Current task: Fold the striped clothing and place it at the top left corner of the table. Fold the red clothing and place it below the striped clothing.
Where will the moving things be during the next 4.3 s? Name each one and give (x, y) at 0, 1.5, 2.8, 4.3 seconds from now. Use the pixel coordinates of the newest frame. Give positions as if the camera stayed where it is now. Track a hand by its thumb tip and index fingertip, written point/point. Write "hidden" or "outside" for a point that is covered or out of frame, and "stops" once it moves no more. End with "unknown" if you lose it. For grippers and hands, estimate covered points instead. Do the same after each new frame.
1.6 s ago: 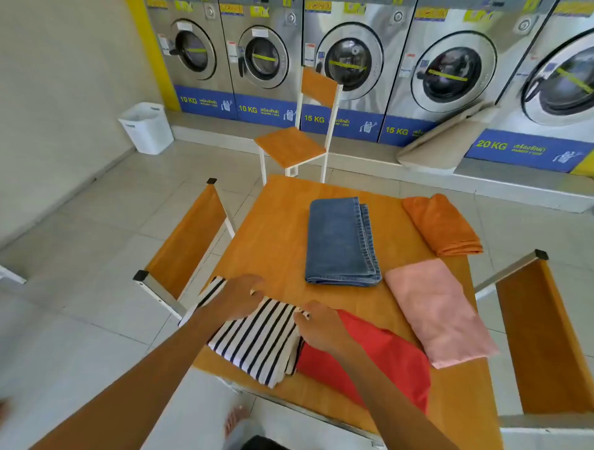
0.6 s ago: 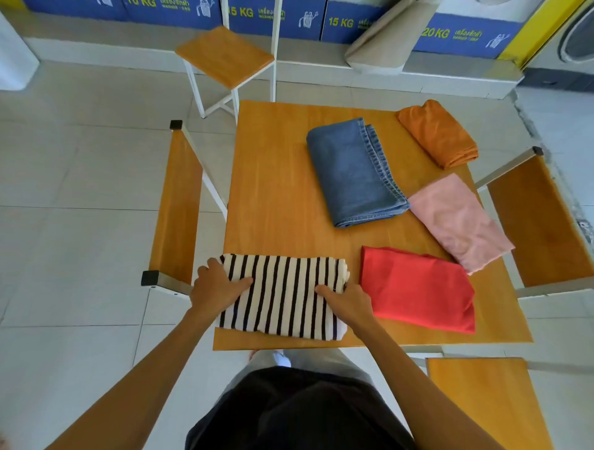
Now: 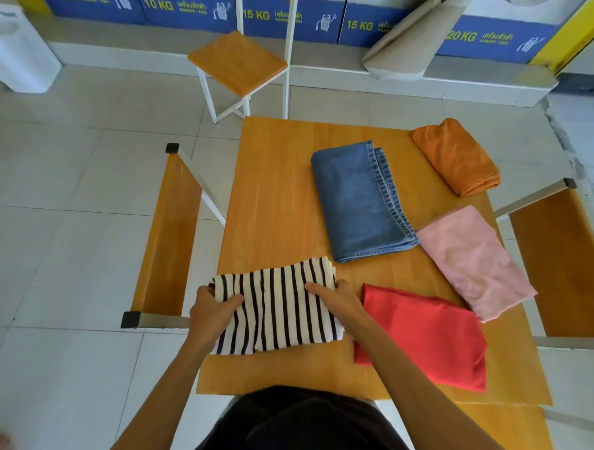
black and white striped garment: (276, 306) (294, 130) stops
red garment: (423, 336) (423, 336) (423, 336) (404, 344)
left hand: (241, 296)/(216, 289) (252, 114)/(240, 101) (313, 266)/(314, 257) (373, 315)/(367, 317)
right hand: (305, 285)/(324, 285) (325, 118)/(336, 123) (344, 251)/(350, 243) (448, 330)/(449, 336)

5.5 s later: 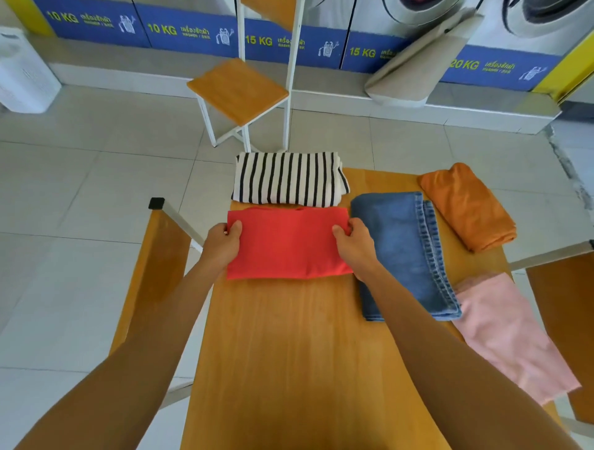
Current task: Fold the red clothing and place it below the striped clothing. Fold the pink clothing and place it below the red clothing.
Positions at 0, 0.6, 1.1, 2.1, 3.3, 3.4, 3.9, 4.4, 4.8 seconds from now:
pink garment: (515, 334) (515, 334) (515, 334) (522, 349) (451, 400) (441, 399) (340, 367) (276, 311) (278, 308)
left hand: (238, 218)/(237, 227) (236, 235)/(224, 221) (292, 258)/(281, 236) (505, 321)/(486, 299) (429, 376)/(399, 387) (411, 375)/(390, 390) (289, 352)/(280, 344) (223, 288)/(215, 291) (234, 269)/(224, 270)
right hand: (337, 224)/(342, 222) (333, 240)/(337, 216) (359, 248)/(358, 224) (565, 407)/(568, 399) (512, 395)/(515, 404) (506, 391)/(499, 397) (393, 348)/(387, 345) (328, 294)/(328, 303) (338, 279)/(336, 273)

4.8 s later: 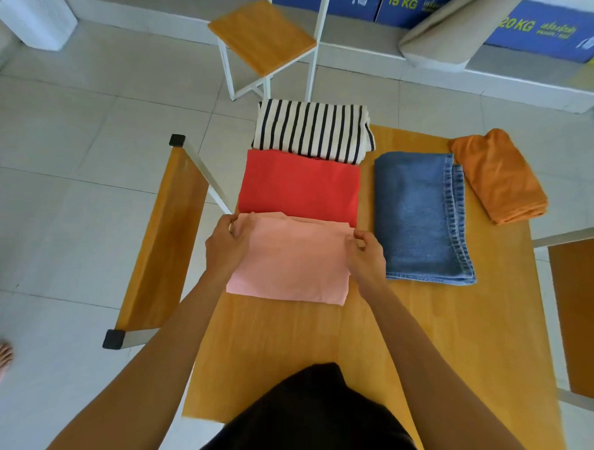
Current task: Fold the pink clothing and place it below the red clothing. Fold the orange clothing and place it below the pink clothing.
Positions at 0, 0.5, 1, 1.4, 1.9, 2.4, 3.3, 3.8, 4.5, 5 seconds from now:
orange garment: (498, 176) (498, 176) (498, 176) (498, 176) (498, 176) (506, 175) (508, 222) (539, 330) (478, 364) (357, 370)
left hand: (252, 214)/(241, 216) (273, 231)/(270, 214) (287, 256)/(283, 228) (347, 238)/(351, 218) (465, 245)/(471, 224) (464, 249)/(462, 232) (477, 256)/(470, 239) (527, 298)/(503, 269) (456, 325)/(430, 327) (324, 335)/(297, 311)
right hand: (354, 234)/(352, 230) (326, 240)/(333, 221) (297, 263)/(302, 238) (368, 247)/(357, 246) (533, 241)/(515, 254) (518, 212)/(520, 219) (526, 255)/(523, 265) (563, 370)/(571, 375) (539, 356)/(518, 379) (411, 344)/(410, 334)

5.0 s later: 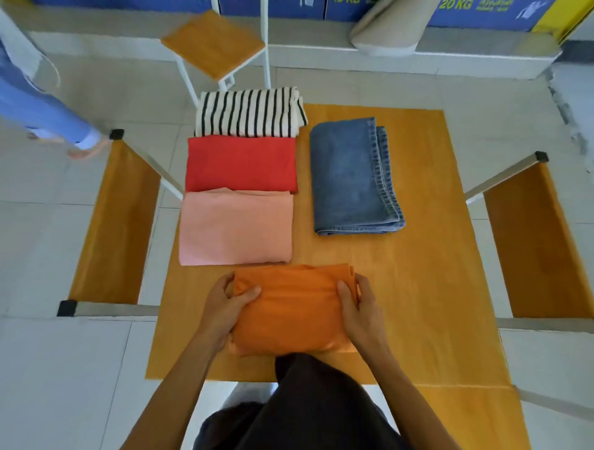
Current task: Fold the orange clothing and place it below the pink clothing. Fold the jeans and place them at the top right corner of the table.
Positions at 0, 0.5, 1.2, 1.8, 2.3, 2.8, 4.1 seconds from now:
orange garment: (293, 309) (241, 306) (245, 298) stops
folded blue jeans: (354, 177) (354, 177) (354, 177) (354, 177) (354, 177) (354, 177) (370, 169)
left hand: (262, 283)/(243, 271) (190, 272)/(180, 277) (226, 317)/(210, 282) (220, 297)/(206, 267) (217, 290)/(203, 267) (229, 296)/(208, 267) (335, 143)/(326, 135)
right hand: (341, 281)/(343, 274) (291, 271)/(294, 282) (253, 299)/(260, 268) (262, 294)/(287, 265) (256, 292)/(284, 264) (264, 291)/(274, 270) (414, 185)/(411, 187)

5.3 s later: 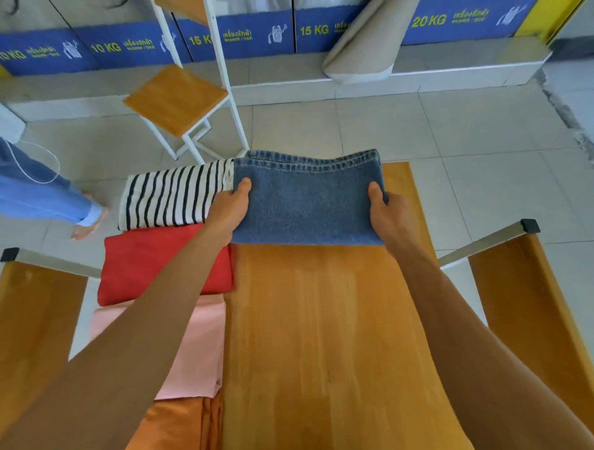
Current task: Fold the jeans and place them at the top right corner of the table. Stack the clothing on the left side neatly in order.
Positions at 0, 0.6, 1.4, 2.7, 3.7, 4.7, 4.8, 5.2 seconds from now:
red garment: (156, 261) (156, 261) (156, 261) (156, 261) (158, 261) (111, 178) (126, 172) (153, 184)
folded blue jeans: (309, 199) (295, 187) stops
left hand: (249, 179)/(252, 201) (249, 201)/(241, 191) (245, 239)/(235, 217) (104, 349)/(107, 327) (116, 250)/(123, 267) (63, 161)/(80, 171) (79, 156)/(95, 169) (116, 192)/(123, 197)
right hand: (375, 185)/(370, 209) (355, 190)/(347, 190) (360, 249)/(366, 238) (167, 339)/(173, 326) (199, 239)/(213, 259) (187, 161)/(192, 165) (196, 160)/(204, 161) (219, 185)/(220, 187)

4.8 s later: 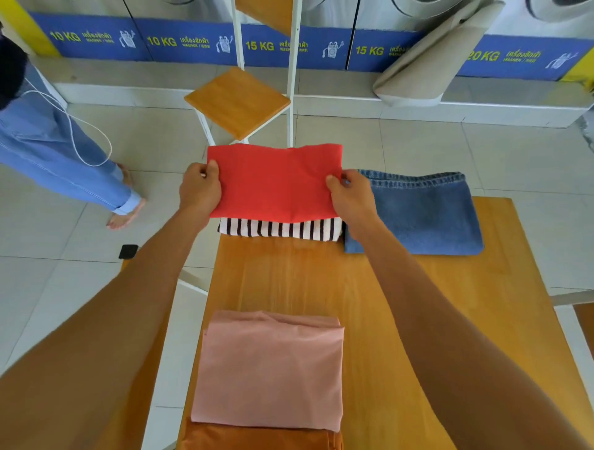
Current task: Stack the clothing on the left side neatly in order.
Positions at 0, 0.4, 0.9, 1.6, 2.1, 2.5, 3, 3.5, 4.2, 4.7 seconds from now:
red garment: (275, 183) (280, 195) (276, 199) (274, 216) stops
pink garment: (269, 371) (269, 371) (269, 371) (269, 371) (269, 371) (269, 371) (270, 372) (274, 361) (282, 198) (279, 196)
left hand: (212, 157)/(214, 171) (221, 195)/(221, 200) (216, 196)/(220, 211) (264, 182)/(268, 175) (262, 207)/(251, 187) (229, 276)/(218, 257) (227, 336)/(199, 343) (223, 325)/(222, 329) (240, 203)/(234, 200) (220, 192)/(220, 188)
right hand: (331, 176)/(330, 177) (334, 202)/(330, 203) (331, 198)/(332, 206) (287, 193)/(289, 168) (308, 204)/(329, 185) (318, 243)/(331, 223) (317, 347)/(330, 370) (332, 333)/(336, 346) (338, 207)/(335, 207) (333, 203)/(336, 196)

